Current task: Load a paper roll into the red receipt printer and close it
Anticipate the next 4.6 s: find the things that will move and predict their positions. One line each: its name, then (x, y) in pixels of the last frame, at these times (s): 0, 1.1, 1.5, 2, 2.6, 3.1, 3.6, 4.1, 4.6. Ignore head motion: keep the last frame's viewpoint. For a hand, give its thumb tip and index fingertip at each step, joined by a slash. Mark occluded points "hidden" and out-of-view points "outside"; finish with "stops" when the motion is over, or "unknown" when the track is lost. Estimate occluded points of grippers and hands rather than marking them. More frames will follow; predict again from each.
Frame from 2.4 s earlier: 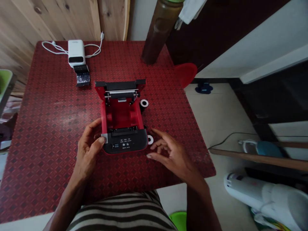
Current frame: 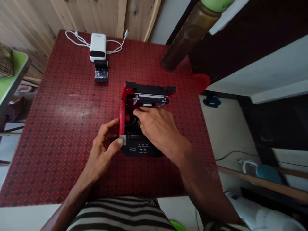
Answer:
red and black receipt printer with hinged lid: (142, 122) (148, 124) (147, 127) (144, 127) (144, 127) (144, 127) (143, 127) (143, 127) (142, 122)
left hand: (124, 136)/(121, 121) (122, 90)/(126, 87) (128, 120)/(122, 107) (127, 127)/(122, 108) (126, 137)/(121, 117) stops
right hand: (140, 117)/(133, 119) (149, 146)/(143, 146) (156, 149)/(146, 145) (148, 145)/(144, 139) (156, 152)/(161, 137) (157, 155)/(168, 140) (158, 155)/(168, 139) (159, 155)/(169, 141) (149, 118)/(142, 119)

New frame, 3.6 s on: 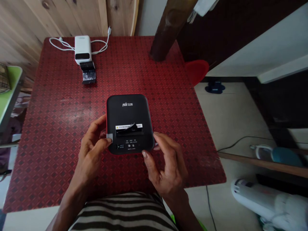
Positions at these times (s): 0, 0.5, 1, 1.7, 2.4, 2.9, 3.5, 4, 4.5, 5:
black paper roll with thin white end: (126, 120) (126, 120) (126, 120) (122, 121) (150, 110) (183, 98) (153, 108) stops
black paper roll with thick white end: (156, 144) (156, 144) (156, 144) (156, 144) (156, 144) (156, 144) (156, 144) (156, 144) (157, 138) (191, 162)
right hand: (146, 150)/(152, 133) (147, 150)/(153, 135) (136, 114)/(131, 115) (125, 115)/(118, 116) (122, 111)/(117, 112) (173, 101)/(182, 93) (144, 108)/(153, 105) (154, 118)/(158, 106) (151, 141)/(150, 137) (163, 156)/(163, 142)

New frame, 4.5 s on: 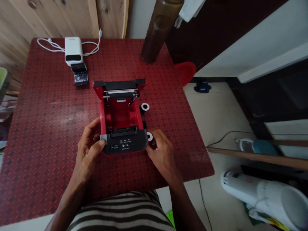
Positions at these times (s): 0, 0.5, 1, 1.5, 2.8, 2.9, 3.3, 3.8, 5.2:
black paper roll with thick white end: (149, 137) (174, 151) (132, 146) (118, 116) (120, 119) stops
left hand: (104, 137)/(101, 119) (104, 137)/(101, 119) (105, 137)/(102, 120) (106, 137)/(103, 120) (101, 129)/(101, 117) (103, 126)/(102, 115) (103, 122)/(102, 114) (96, 102)/(95, 89) (109, 126)/(103, 107)
right hand: (145, 140)/(143, 137) (154, 154)/(154, 140) (132, 151)/(128, 139) (124, 118)/(120, 119) (116, 131)/(115, 139) (118, 130)/(117, 138) (117, 131)/(118, 137) (124, 127)/(118, 134) (127, 140)/(120, 138)

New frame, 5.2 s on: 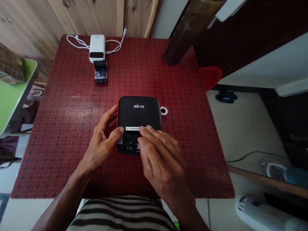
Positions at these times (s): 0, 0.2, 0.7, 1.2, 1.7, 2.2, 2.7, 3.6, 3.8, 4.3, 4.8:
black paper roll with thick white end: (136, 120) (136, 120) (136, 120) (136, 120) (136, 120) (136, 120) (136, 120) (135, 118) (174, 125) (163, 137) (163, 138)
left hand: (126, 126)/(121, 106) (123, 132)/(119, 114) (122, 140)/(120, 119) (121, 137)/(119, 119) stops
right hand: (142, 143)/(136, 140) (146, 146)/(144, 137) (159, 151)/(164, 135) (158, 152)/(164, 134) (158, 152)/(165, 134) (159, 147)/(165, 132) (142, 122)/(133, 118) (137, 120)/(133, 118) (163, 129)/(166, 120) (159, 142)/(158, 135) (168, 145)/(163, 132)

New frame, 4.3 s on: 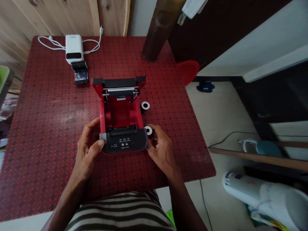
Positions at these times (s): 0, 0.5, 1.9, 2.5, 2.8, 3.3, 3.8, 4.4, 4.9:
black paper roll with thin white end: (145, 107) (145, 107) (116, 120) (117, 115) (117, 119) stops
left hand: (103, 136)/(102, 118) (104, 137)/(102, 118) (105, 137)/(103, 120) (105, 136)/(103, 120) (106, 136)/(104, 120) (106, 136)/(104, 120) (105, 137)/(103, 120) (87, 114)/(86, 95) (91, 89)/(100, 84)
right hand: (146, 136)/(144, 129) (155, 138)/(149, 126) (118, 125)/(113, 122) (125, 116)/(120, 117) (122, 113)/(119, 117) (117, 125)/(114, 129) (125, 124)/(122, 133) (128, 134)/(119, 141) (128, 136)/(117, 139)

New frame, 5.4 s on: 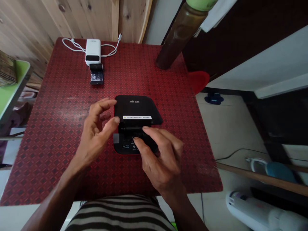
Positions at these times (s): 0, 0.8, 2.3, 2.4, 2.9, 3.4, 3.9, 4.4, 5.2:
black paper roll with thin white end: (132, 120) (132, 120) (132, 120) (132, 120) (131, 121) (130, 115) (150, 121) (182, 123) (160, 111)
left hand: (120, 115)/(116, 104) (119, 127)/(116, 111) (118, 135)/(116, 117) stops
right hand: (143, 142)/(133, 141) (141, 142)/(134, 136) (150, 139)/(143, 131) (143, 132)/(133, 126) (135, 118)/(127, 118) (134, 115)/(126, 111) (148, 125)/(145, 118) (172, 124)/(184, 119) (155, 115)/(157, 108)

